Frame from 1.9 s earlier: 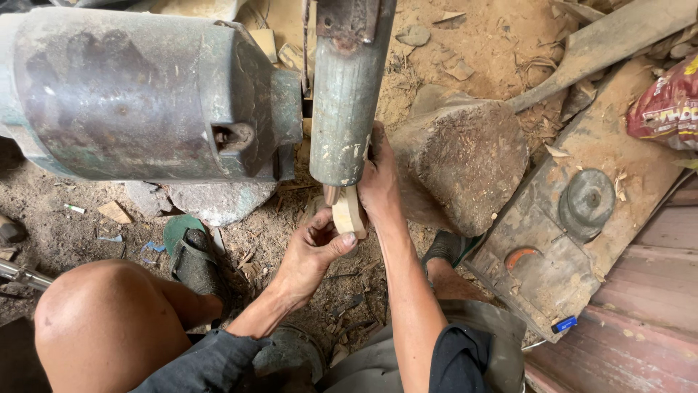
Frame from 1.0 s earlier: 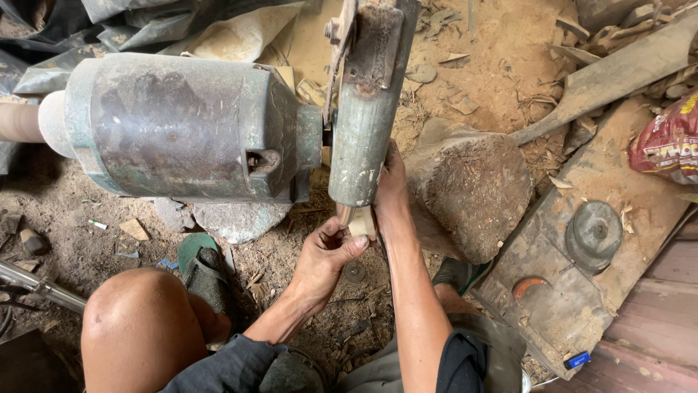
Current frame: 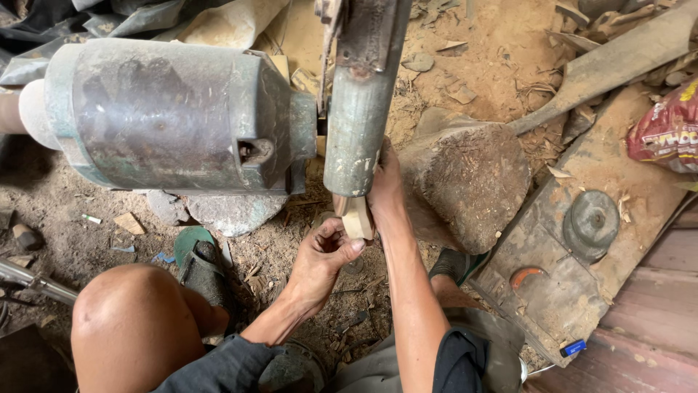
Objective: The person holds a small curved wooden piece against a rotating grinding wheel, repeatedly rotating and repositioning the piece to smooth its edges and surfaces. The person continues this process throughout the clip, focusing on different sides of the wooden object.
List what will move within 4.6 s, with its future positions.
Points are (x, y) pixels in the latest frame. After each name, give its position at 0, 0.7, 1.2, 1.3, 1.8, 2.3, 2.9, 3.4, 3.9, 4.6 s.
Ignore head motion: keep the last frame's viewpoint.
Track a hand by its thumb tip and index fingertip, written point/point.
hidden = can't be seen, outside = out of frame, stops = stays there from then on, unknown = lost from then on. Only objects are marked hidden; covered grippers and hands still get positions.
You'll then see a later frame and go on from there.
small curved wooden piece: (357, 213) (363, 211) (372, 229) (368, 228) (363, 206) (363, 206) (363, 205) (361, 211) (363, 209) (397, 232)
left hand: (362, 247)/(358, 228) (364, 235)/(363, 219) (379, 267)/(359, 234) (373, 263)/(365, 233) (365, 226)/(365, 205) (359, 216)/(357, 201) (358, 221)/(359, 202) (360, 233)/(359, 217) (357, 228)/(355, 213) (367, 248)/(342, 211)
right hand: (363, 154)/(362, 138) (375, 153)/(365, 148) (381, 188)/(360, 190) (380, 194)/(372, 175) (367, 152)/(372, 136) (374, 141)/(365, 134) (374, 144)/(365, 134) (366, 156)/(357, 156) (374, 153)/(369, 143) (395, 203)/(380, 210)

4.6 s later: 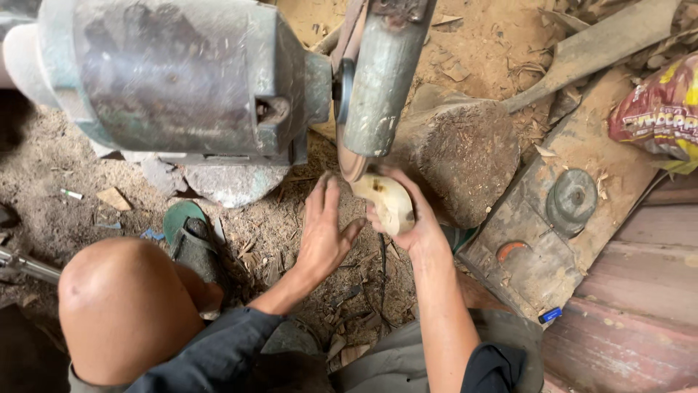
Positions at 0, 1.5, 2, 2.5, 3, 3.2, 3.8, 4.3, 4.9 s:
small curved wooden piece: (387, 199) (368, 183) (370, 189) (372, 199) (370, 206) (369, 207) (367, 207) (375, 194) (373, 193)
left hand: (357, 215)/(332, 176) (385, 198)/(371, 199) (389, 213)/(371, 188) (392, 223)/(391, 223) (385, 231)/(385, 232) (380, 230)/(384, 231) (381, 229)/(381, 235) (392, 217)/(378, 192) (394, 214)/(375, 187)
right hand: (386, 169)/(369, 177) (382, 161)/(374, 150) stops

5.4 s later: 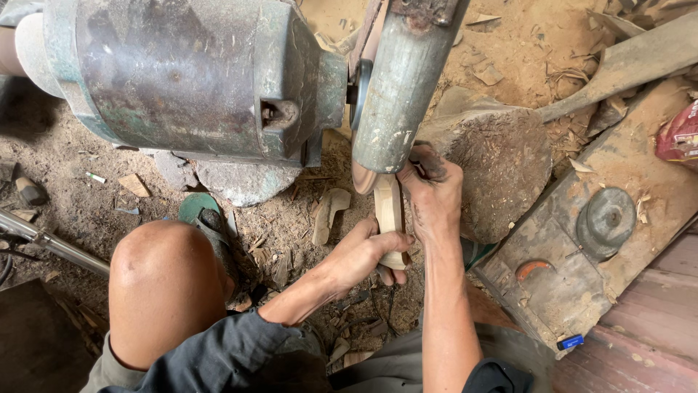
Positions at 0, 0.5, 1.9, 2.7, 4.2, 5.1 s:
small curved wooden piece: (389, 216) (383, 217) (399, 266) (375, 198) (382, 200) (386, 204)
left hand: (403, 241)/(403, 242) (399, 235)/(398, 241) (370, 298)/(375, 265) (339, 209)/(335, 190) (355, 214)/(365, 195) (379, 228)/(378, 203)
right hand: (395, 163)/(397, 157) (395, 157)/(395, 156) (421, 282)/(422, 234) (394, 219)/(402, 186) (411, 198)/(404, 174) (413, 199)/(402, 177)

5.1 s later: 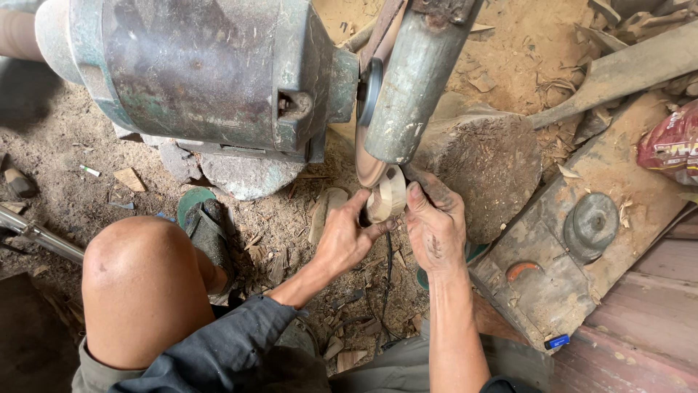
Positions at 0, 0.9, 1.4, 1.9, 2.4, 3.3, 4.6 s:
small curved wooden piece: (387, 196) (386, 200) (389, 199) (384, 196) (389, 207) (407, 223) (378, 190)
left hand: (379, 222)/(378, 198) (354, 212)/(365, 194) (346, 203)/(348, 176) (357, 220)/(364, 194) (405, 252)/(395, 215) (387, 271)/(391, 242) (332, 206)/(348, 181)
right hand: (415, 190)/(404, 170) (423, 201)/(419, 183) (436, 202)/(430, 185) (416, 186)/(413, 169) (407, 177)/(396, 170) (451, 191)/(420, 184) (409, 199)/(409, 170)

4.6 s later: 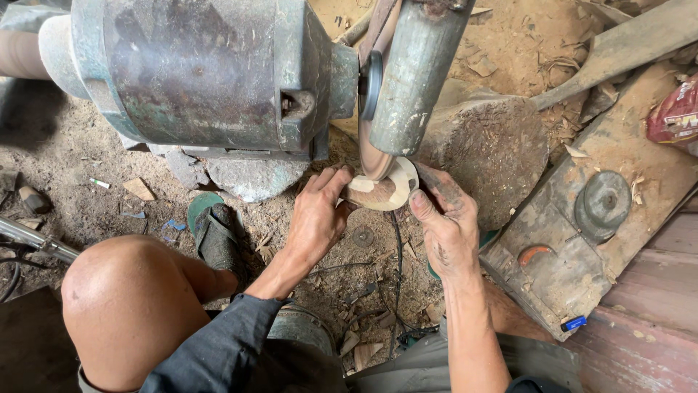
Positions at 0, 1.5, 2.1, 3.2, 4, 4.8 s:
small curved wooden piece: (382, 189) (397, 208) (392, 208) (375, 201) (396, 221) (397, 203)
left hand: (336, 206)/(351, 180) (397, 232)/(382, 215) (401, 254)/(375, 233) (371, 224)/(366, 214) (400, 267)/(383, 239) (390, 247)/(390, 218)
right hand: (413, 197)/(413, 167) (423, 201)/(426, 168) (419, 190)/(408, 163) (394, 177)/(408, 143) (412, 216)/(417, 169) (420, 209)/(415, 168)

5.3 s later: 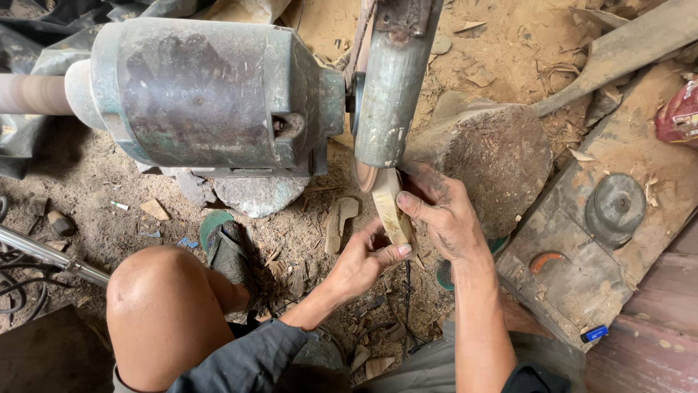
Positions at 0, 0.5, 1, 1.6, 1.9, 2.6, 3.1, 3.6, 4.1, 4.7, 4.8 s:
small curved wooden piece: (390, 207) (394, 218) (389, 217) (386, 207) (396, 203) (381, 212) (388, 196) (383, 203) (387, 194) (388, 185) (388, 186)
left hand: (407, 251)/(405, 221) (402, 245)/(403, 227) (399, 253)/(398, 228) (394, 239)/(391, 219) (407, 247)/(378, 214) (389, 239)/(391, 222) (389, 220)/(397, 209) (383, 232)/(391, 218) (390, 230)/(393, 204) (386, 200)/(390, 190) (386, 198)/(388, 186)
right hand: (400, 199)/(392, 164) (399, 179)/(396, 161) (398, 180)/(393, 161) (397, 159)/(396, 137) (420, 164)/(406, 150) (389, 196)/(392, 148) (394, 165)/(398, 133) (386, 176)/(393, 142) (391, 155)/(402, 125) (395, 132)/(409, 106) (393, 130)/(408, 103)

